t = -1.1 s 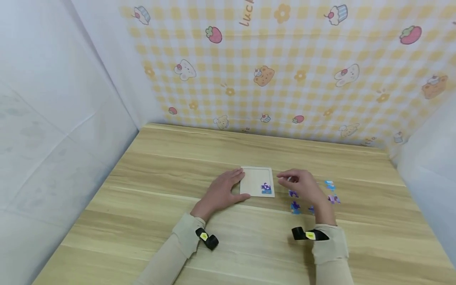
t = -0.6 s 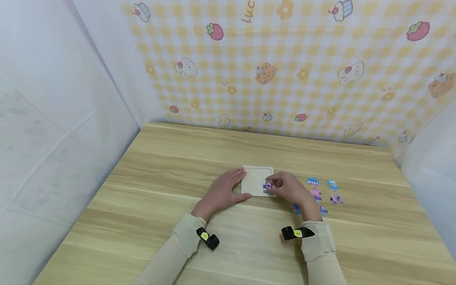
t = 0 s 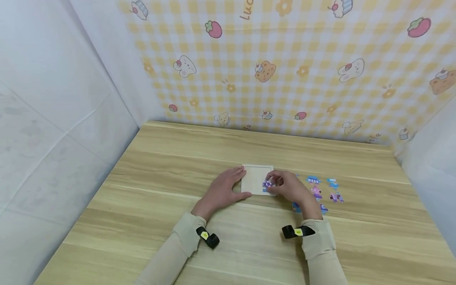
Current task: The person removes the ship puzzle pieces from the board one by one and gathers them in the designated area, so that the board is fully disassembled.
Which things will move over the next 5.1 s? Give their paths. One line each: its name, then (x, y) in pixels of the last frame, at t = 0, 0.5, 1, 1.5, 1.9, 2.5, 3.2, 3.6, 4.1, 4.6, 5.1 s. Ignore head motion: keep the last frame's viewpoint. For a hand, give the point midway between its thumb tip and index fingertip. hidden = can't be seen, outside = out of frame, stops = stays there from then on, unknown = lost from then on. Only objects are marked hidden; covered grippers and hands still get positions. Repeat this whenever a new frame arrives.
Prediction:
purple and blue corner puzzle piece: (267, 187) (267, 188) (285, 185) (333, 202) (342, 213) stops
right hand: (264, 186) (266, 185) (285, 182) (335, 199) (343, 211) stops

